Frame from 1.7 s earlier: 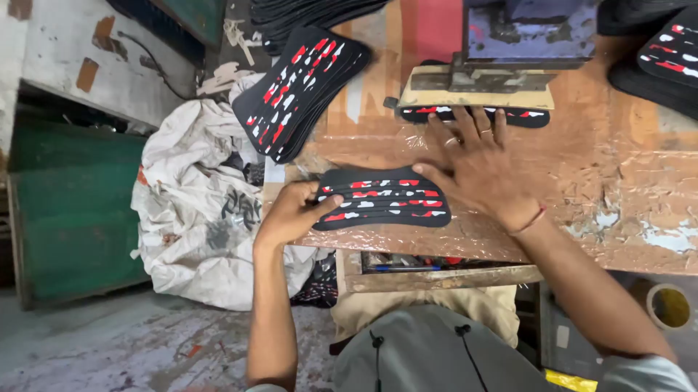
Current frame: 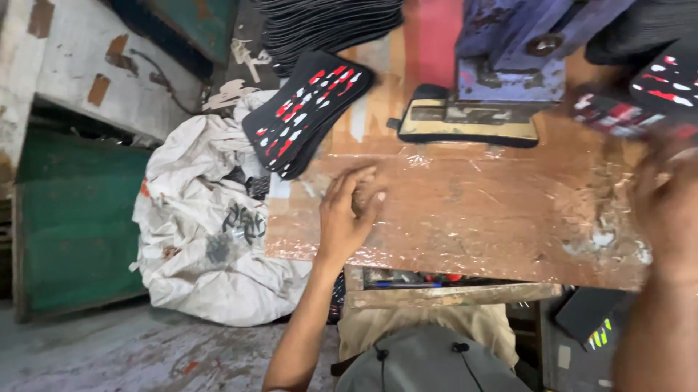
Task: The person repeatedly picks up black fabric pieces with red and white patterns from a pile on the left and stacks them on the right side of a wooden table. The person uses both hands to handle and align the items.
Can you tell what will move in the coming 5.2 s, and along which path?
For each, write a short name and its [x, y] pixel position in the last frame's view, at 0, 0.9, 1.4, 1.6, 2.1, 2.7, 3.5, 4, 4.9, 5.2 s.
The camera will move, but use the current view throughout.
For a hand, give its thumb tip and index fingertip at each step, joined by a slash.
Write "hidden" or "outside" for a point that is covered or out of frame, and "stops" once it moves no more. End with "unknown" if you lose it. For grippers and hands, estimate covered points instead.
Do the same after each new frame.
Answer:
black fabric piece with red and white pattern: [469, 137] [491, 126] [379, 210] [384, 205] [383, 208] [322, 104] [307, 106] stops
black fabric piece with red and white pattern: [627, 114] [513, 188] [537, 135] [483, 133] [479, 140] [479, 140] [479, 140] [477, 137] [382, 215] [386, 208]
black fabric piece with red and white pattern: [671, 76] [671, 76] [671, 76] [671, 76] [671, 76] [671, 76] [494, 203] [493, 201] [479, 134] [477, 137]
left hand: [374, 191]/[366, 166] [431, 127]/[421, 91] [341, 217]/[343, 199] [347, 209]/[348, 205] [342, 217]/[341, 212] [287, 150]/[277, 154] [386, 195]/[377, 170] [417, 146]/[395, 112] [339, 212]/[338, 212] [346, 207]/[349, 202]
right hand: [635, 178]/[636, 172] [472, 239]/[492, 199] [467, 188]/[499, 137] [427, 182]/[445, 134] [456, 241]/[466, 200] [495, 228]/[514, 195] [480, 229]/[495, 205] [480, 226]/[493, 202] [430, 176]/[454, 127] [414, 180]/[433, 136]

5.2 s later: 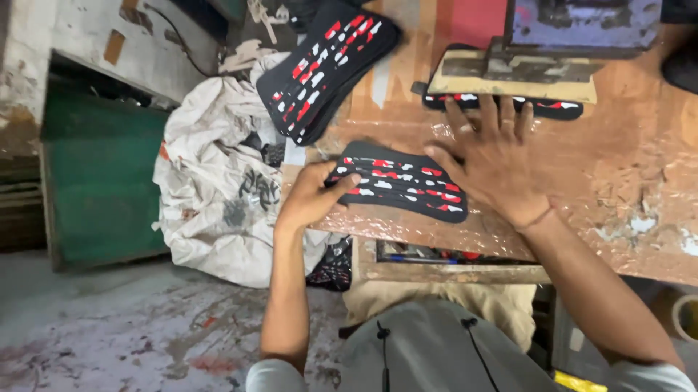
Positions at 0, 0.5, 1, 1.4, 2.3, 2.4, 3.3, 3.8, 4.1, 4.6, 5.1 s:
black fabric piece with red and white pattern: [399, 182] [396, 183] [319, 60] [316, 68] [316, 68] [316, 68] [316, 68] [316, 68] [316, 68] hidden hidden
black fabric piece with red and white pattern: [504, 106] [494, 108] [494, 108] [494, 108] [505, 108] [505, 108] [392, 184] [381, 179] [382, 178] [318, 64] [318, 64]
black fabric piece with red and white pattern: hidden hidden hidden outside [542, 177] [545, 178] [502, 110] stops
black fabric piece with red and white pattern: hidden hidden hidden hidden outside outside outside outside outside outside [575, 184]
left hand: [357, 179]/[360, 175] [353, 180]/[354, 174] [289, 95]/[281, 79] [363, 161]/[346, 135] [435, 107]/[423, 66] [438, 105]/[431, 68] [348, 179]/[350, 177] [341, 176]/[344, 169] [336, 175]/[337, 165] [283, 119]/[238, 98] [403, 166]/[392, 139]
right hand: [431, 153]/[454, 105] [476, 215]/[490, 176] [475, 216]/[487, 180] outside [506, 203]/[526, 175] [507, 203]/[528, 173] [432, 159]/[453, 106] [469, 215]/[484, 174] [473, 215]/[489, 178] [577, 190]/[605, 150] [530, 213]/[548, 184]

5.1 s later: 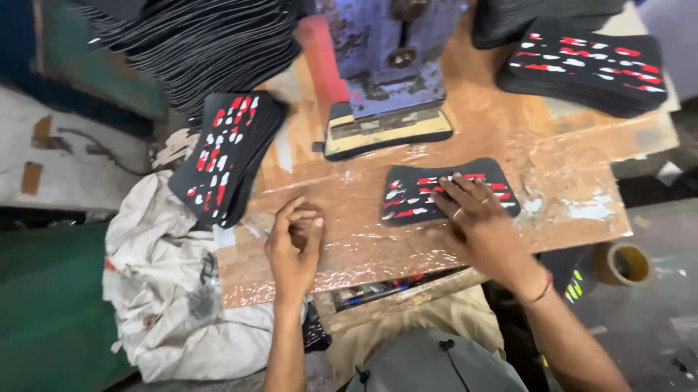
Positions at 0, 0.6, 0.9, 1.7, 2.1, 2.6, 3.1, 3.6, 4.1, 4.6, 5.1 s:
black fabric piece with red and white pattern: [389, 145] [389, 139] [351, 183] [320, 244] [314, 244] [200, 151] [194, 178] stops
black fabric piece with red and white pattern: [452, 193] [427, 197] [445, 198] [377, 151] [377, 151] [377, 151] [377, 151] [377, 151] [357, 170] [301, 242] [300, 241]
black fabric piece with red and white pattern: [587, 59] [587, 59] [587, 59] [587, 59] [540, 114] [510, 149] [493, 169] [423, 198] [435, 199] [375, 152] [378, 148]
left hand: [319, 220]/[300, 200] [332, 156]/[316, 130] [312, 220]/[304, 191] [281, 249]/[282, 242] [276, 249]/[278, 241] [184, 197]/[140, 184] [316, 228]/[301, 207] [322, 177]/[291, 150] [320, 205]/[313, 177] [271, 253]/[273, 240] [270, 254]/[273, 241]
right hand: [436, 225]/[440, 196] [414, 225]/[418, 196] [408, 266]/[415, 213] [362, 220]/[356, 177] [396, 240]/[394, 206] [426, 235]/[423, 201] [499, 185]/[498, 173] [417, 228]/[420, 202] [407, 271]/[411, 220] [338, 207]/[342, 158] [447, 226]/[443, 205]

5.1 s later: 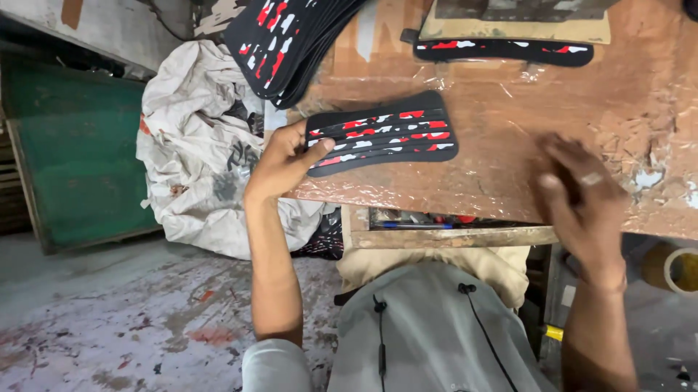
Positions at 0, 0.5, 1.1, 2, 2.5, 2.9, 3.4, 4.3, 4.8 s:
black fabric piece with red and white pattern: [381, 134] [382, 135] [377, 134] outside outside stops
black fabric piece with red and white pattern: [503, 50] [503, 50] [503, 50] [503, 50] [503, 50] [503, 50] [503, 50] [365, 128] [375, 128]
black fabric piece with red and white pattern: hidden hidden hidden hidden outside [566, 135] [549, 122] [537, 104] [502, 48]
left hand: [332, 144]/[338, 133] [332, 147]/[336, 135] [310, 122]/[327, 133] [243, 25]/outside [315, 80]/outside [337, 78]/outside [393, 122]/[376, 79] [318, 161]/[321, 144] [331, 150]/[332, 148]
right hand: [548, 172]/[555, 147] outside/[675, 232] [592, 186]/[590, 181] [584, 182]/[582, 187] outside [512, 177]/[536, 141] [495, 158]/[509, 130] [451, 191]/[476, 129] [427, 112]/[452, 55]

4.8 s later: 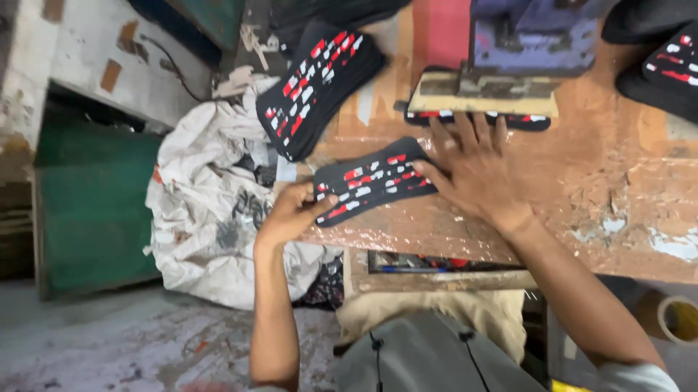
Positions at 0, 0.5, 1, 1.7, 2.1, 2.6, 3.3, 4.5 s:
black fabric piece with red and white pattern: [374, 182] [373, 181] [316, 87] [316, 87] [316, 87] [316, 87] [316, 87] hidden
black fabric piece with red and white pattern: [478, 119] [477, 125] [477, 125] [477, 125] [477, 125] [412, 147] [370, 192] [309, 89]
black fabric piece with red and white pattern: [674, 57] [674, 57] [674, 57] [519, 187] [509, 183] [511, 188] [467, 125] [467, 125]
left hand: [334, 201]/[335, 199] [329, 201]/[333, 194] [283, 122]/[249, 97] [377, 185]/[369, 163] [402, 137]/[383, 98] [366, 176]/[362, 145] [328, 206]/[330, 202] [338, 177]/[328, 157]
right hand: [419, 168]/[438, 122] [456, 229]/[468, 193] [499, 234]/[509, 197] [478, 225]/[493, 194] [475, 217]/[487, 191] [440, 257]/[462, 205] [428, 191]/[443, 145] unknown

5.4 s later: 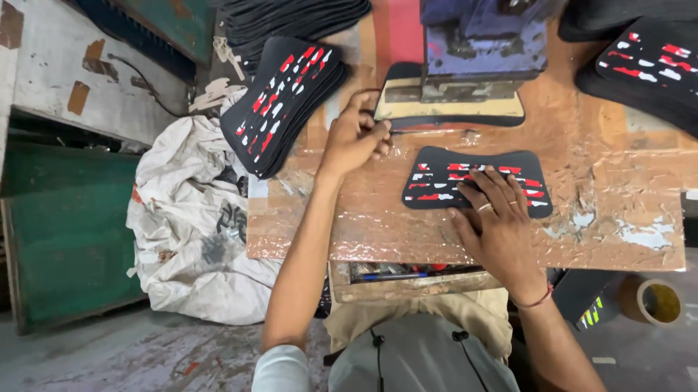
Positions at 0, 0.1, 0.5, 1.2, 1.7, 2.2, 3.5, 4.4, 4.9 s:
black fabric piece with red and white pattern: [450, 120] [450, 117] [337, 200] [345, 198] [307, 135] [269, 96] stops
black fabric piece with red and white pattern: [477, 182] [474, 180] [458, 135] [436, 129] [436, 129] [436, 129] [384, 145] [336, 194] [274, 120]
black fabric piece with red and white pattern: [652, 59] [652, 59] [652, 59] hidden hidden hidden [471, 189] [429, 130] [429, 130]
left hand: [389, 125]/[378, 95] [391, 126]/[383, 100] [302, 223]/[302, 216] [308, 216]/[311, 210] [279, 173]/[280, 170] [297, 182]/[280, 163] [340, 179]/[337, 144] [308, 211]/[305, 210] [261, 152]/[262, 142]
right hand: [452, 213]/[461, 191] [448, 215]/[457, 189] [413, 207]/[426, 153] [424, 224]/[432, 181] [428, 232]/[436, 196] unknown

